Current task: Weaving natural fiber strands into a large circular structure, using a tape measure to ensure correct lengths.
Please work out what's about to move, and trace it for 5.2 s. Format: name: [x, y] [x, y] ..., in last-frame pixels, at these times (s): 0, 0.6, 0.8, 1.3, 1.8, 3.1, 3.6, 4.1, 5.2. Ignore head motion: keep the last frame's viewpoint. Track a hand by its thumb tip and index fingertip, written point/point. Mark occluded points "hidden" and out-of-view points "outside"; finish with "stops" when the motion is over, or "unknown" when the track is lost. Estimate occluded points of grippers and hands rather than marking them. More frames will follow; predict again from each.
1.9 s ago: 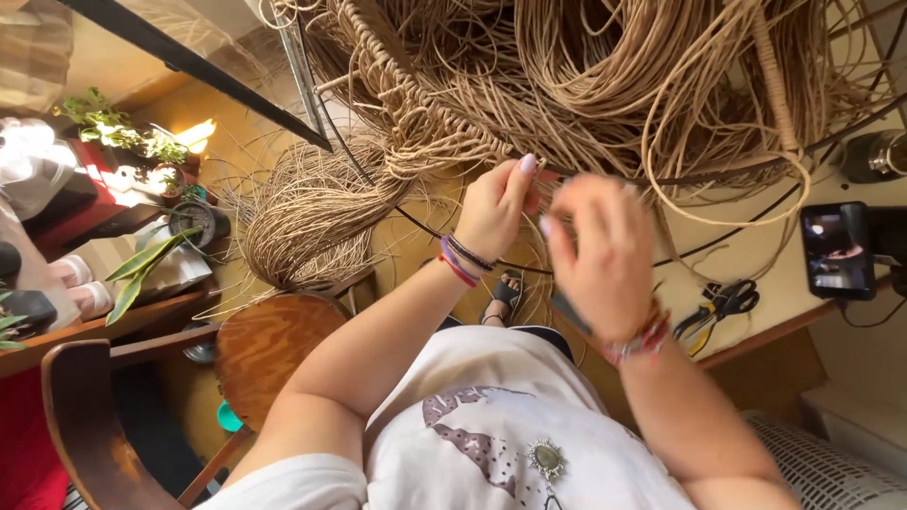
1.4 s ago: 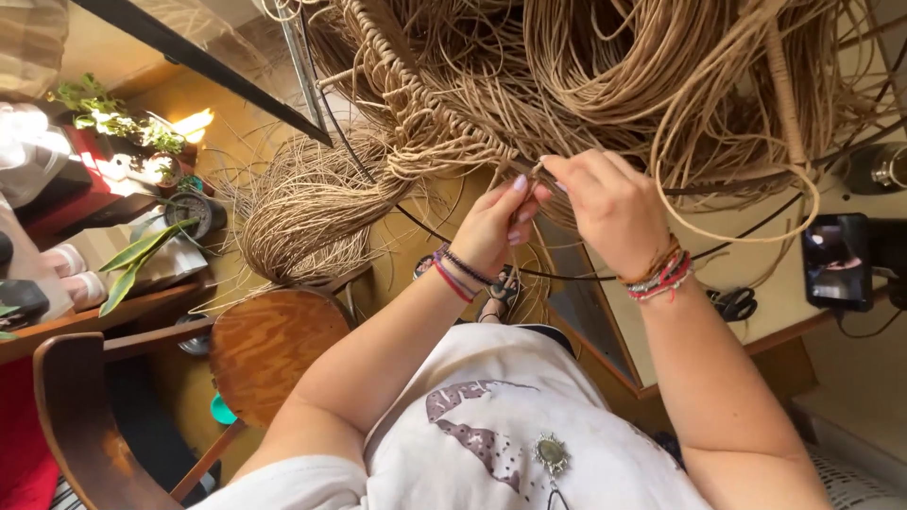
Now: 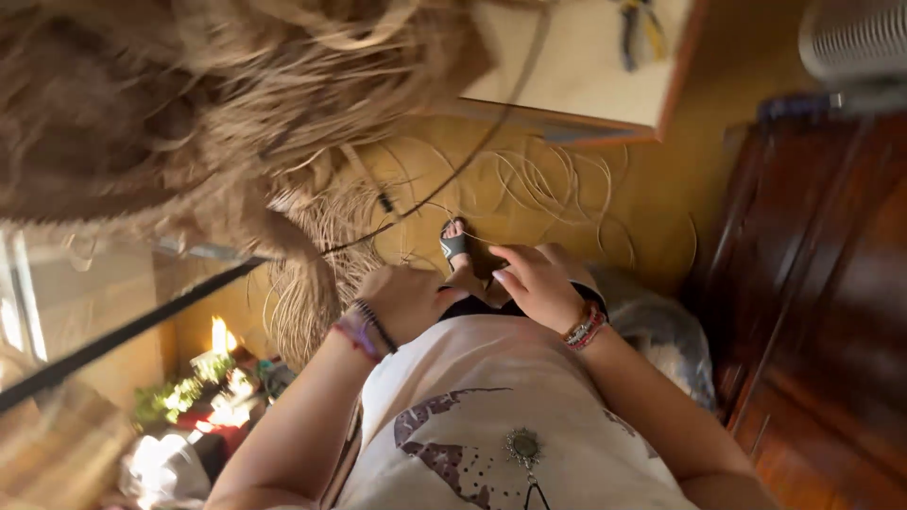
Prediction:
tan fiber strand: [553, 184] [553, 184] [553, 184] [553, 184] [536, 195] [781, 181] [804, 206] [850, 228] [833, 229]
left hand: [458, 294]/[428, 298] [635, 212]/[644, 193] [618, 203]/[623, 194] [546, 197]/[549, 195] [537, 195]/[540, 191] [662, 225]/[661, 230] [843, 136]/[827, 157] [740, 213]/[781, 194] [767, 210]/[760, 205]
right hand: [499, 273]/[491, 243] [638, 228]/[657, 206] [612, 212]/[630, 199] [528, 226]/[537, 224] [515, 215]/[533, 215] [742, 199]/[733, 202] [739, 269]/[732, 266] [845, 264]/[838, 265] [839, 238]/[828, 240]

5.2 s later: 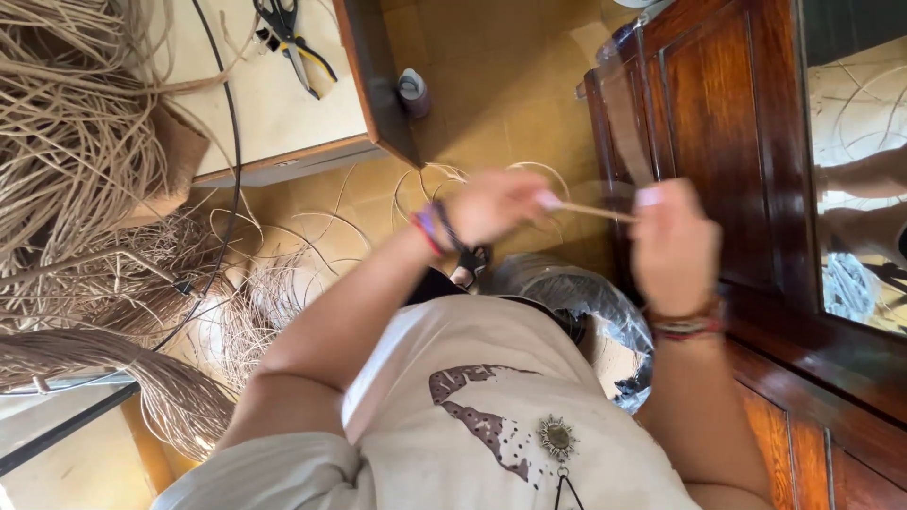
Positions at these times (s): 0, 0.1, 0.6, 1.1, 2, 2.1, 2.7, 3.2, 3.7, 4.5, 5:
tan fiber strand: [595, 213] [594, 197] [595, 202] [586, 187] [584, 201] [572, 213] [546, 219] [557, 204] [569, 179] [462, 201] [402, 241]
left hand: [549, 204]/[550, 196] [487, 184]/[488, 186] [477, 179]/[471, 194] [490, 190]/[490, 194] [498, 211]/[500, 221] [516, 222]/[517, 229] [539, 224]/[545, 223] [551, 206]/[558, 211] [514, 177]/[524, 171] [554, 237]/[546, 264] [314, 205]/[357, 208]
right hand: [651, 200]/[646, 206] [695, 199]/[688, 205] [704, 181]/[703, 187] [672, 174]/[679, 177] [683, 163]/[682, 175] [628, 157]/[630, 167] [560, 197]/[571, 202] [582, 186]/[581, 185] [636, 150]/[634, 160] [491, 170]/[487, 191] [480, 210]/[476, 228]

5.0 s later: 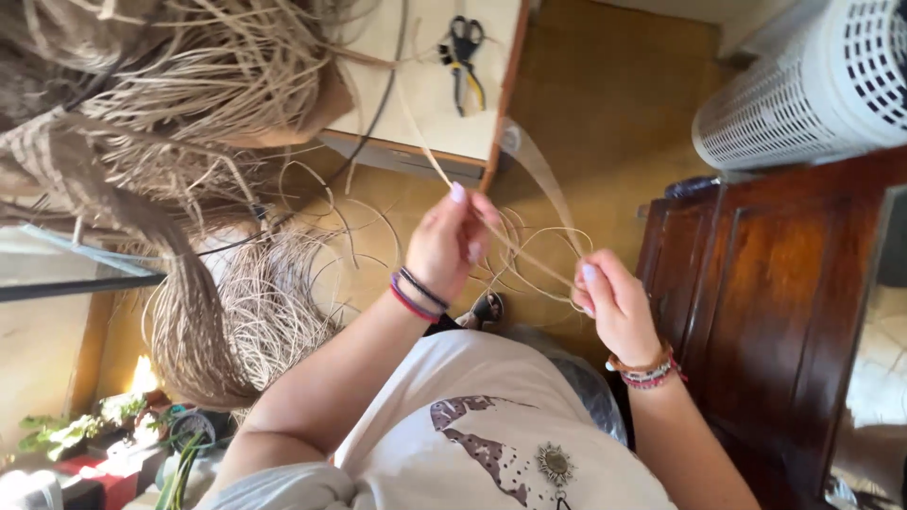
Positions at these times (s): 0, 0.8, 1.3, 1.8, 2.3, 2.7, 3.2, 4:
tan fiber strand: [531, 258] [367, 266] [384, 290] [358, 301] [369, 250] [350, 249] [337, 264] [307, 319]
left hand: [453, 188]/[486, 210] [322, 226]/[367, 227] [379, 321]/[382, 273] [350, 339]/[315, 229] [301, 315]/[277, 239] [258, 280]/[280, 264] [289, 294]/[304, 269] [291, 363]/[286, 311]
right hand: [586, 266]/[571, 279] [423, 304]/[413, 306] [401, 318]/[391, 313] [389, 311]/[382, 304] [433, 296]/[436, 287] [440, 272]/[440, 263] [383, 270]/[385, 266] [327, 304]/[336, 300]

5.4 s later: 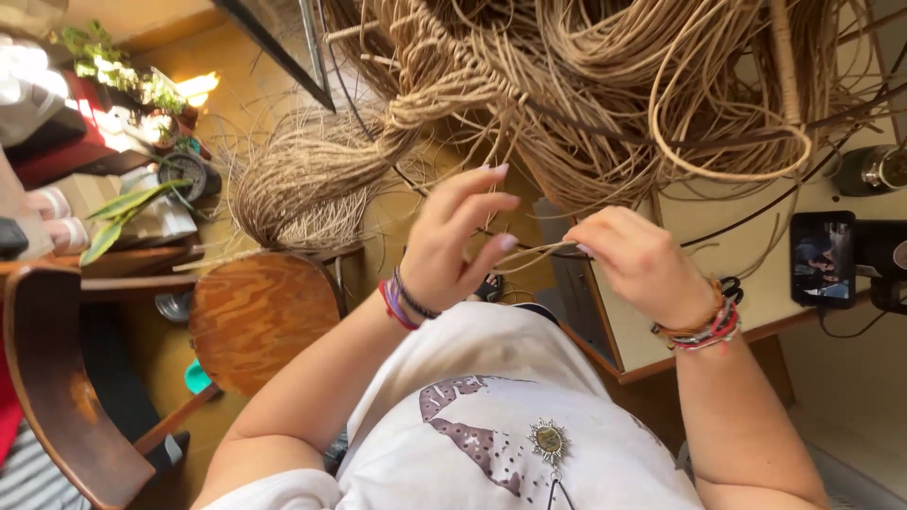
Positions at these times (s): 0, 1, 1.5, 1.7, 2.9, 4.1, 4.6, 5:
tan fiber strand: [539, 252] [578, 200] [563, 173] [548, 198] [553, 203] [550, 209] [548, 211] [528, 229]
left hand: [513, 236]/[516, 202] [573, 260]/[564, 252] [556, 160]/[553, 140] [548, 215]/[547, 200] [525, 303]/[519, 297] [543, 250]/[540, 275] [544, 264]/[538, 291] [542, 226]/[549, 251]
right hand: [589, 234]/[570, 236] [591, 214]/[569, 198] [566, 192]/[561, 178] [559, 216]/[552, 211] [568, 193]/[566, 191] [549, 204]/[553, 199] [547, 211]/[551, 206] [546, 213]/[548, 209]

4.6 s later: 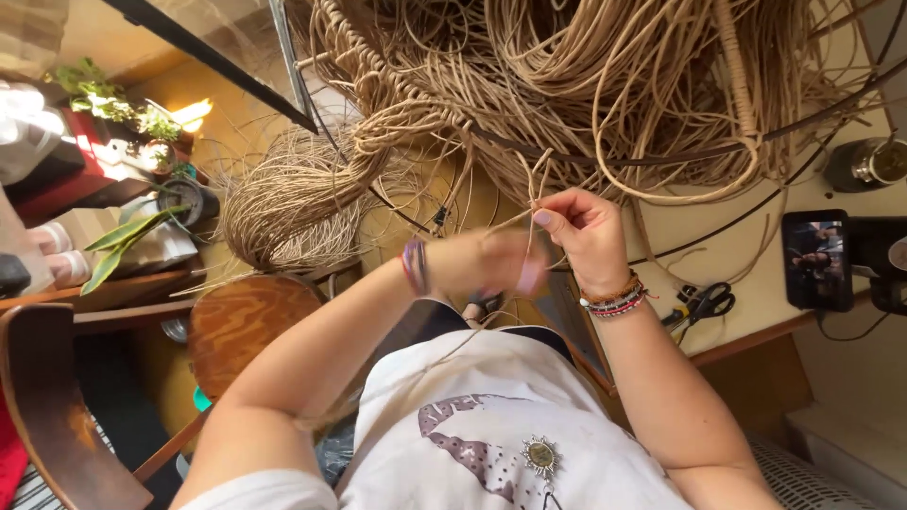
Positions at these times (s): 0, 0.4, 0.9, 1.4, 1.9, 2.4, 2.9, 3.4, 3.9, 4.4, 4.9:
tan fiber strand: [533, 210] [514, 228] [518, 216] [519, 214] [514, 215] [528, 200] [520, 207] [520, 199] [517, 209] [517, 162] [488, 156]
left hand: [527, 262]/[521, 289] [528, 225]/[534, 250] [498, 318]/[488, 323] [530, 229]/[530, 260] [476, 315]/[472, 327] [507, 160]/[540, 183] [468, 68]/[462, 119] [495, 102]/[525, 136] [494, 185]/[520, 181] [506, 163]/[524, 190] [478, 164]/[493, 163]
right hand: [533, 211]/[538, 206] [532, 213]/[534, 208] [532, 210]/[534, 206] [532, 207]/[533, 202] [536, 208]/[536, 204] [542, 215]/[535, 205] [531, 243]/[513, 237] [524, 235]/[506, 239] [495, 243]/[487, 265] [536, 165]/[530, 150] [545, 162]/[501, 130]

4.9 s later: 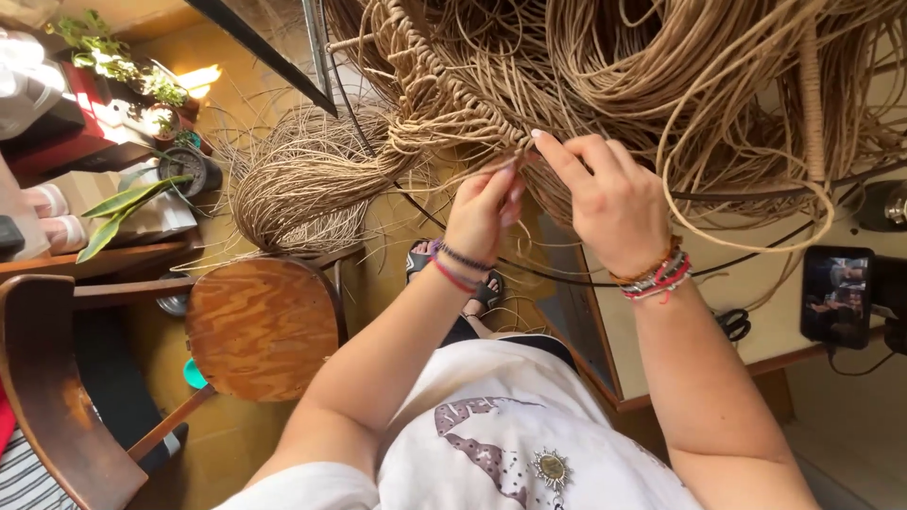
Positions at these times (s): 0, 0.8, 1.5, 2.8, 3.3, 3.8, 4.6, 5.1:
tan fiber strand: [522, 156] [585, 147] hidden hidden hidden hidden hidden hidden
tan fiber strand: hidden [548, 299] [548, 299] [608, 362] [620, 455] [641, 435] [648, 437] [620, 442]
left hand: [510, 166]/[527, 165] [426, 240]/[416, 231] [612, 394]/[619, 391] [600, 371]/[582, 372] [530, 384]/[524, 373] [684, 426]/[670, 429] [641, 441]/[631, 445] [692, 434]/[665, 442]
right hand: [583, 168]/[538, 134] [712, 323]/[703, 303] [605, 405]/[632, 406] [560, 377]/[554, 368] [622, 470]/[624, 451] [582, 469]/[576, 448] [604, 489]/[601, 480] [582, 480]/[577, 476]

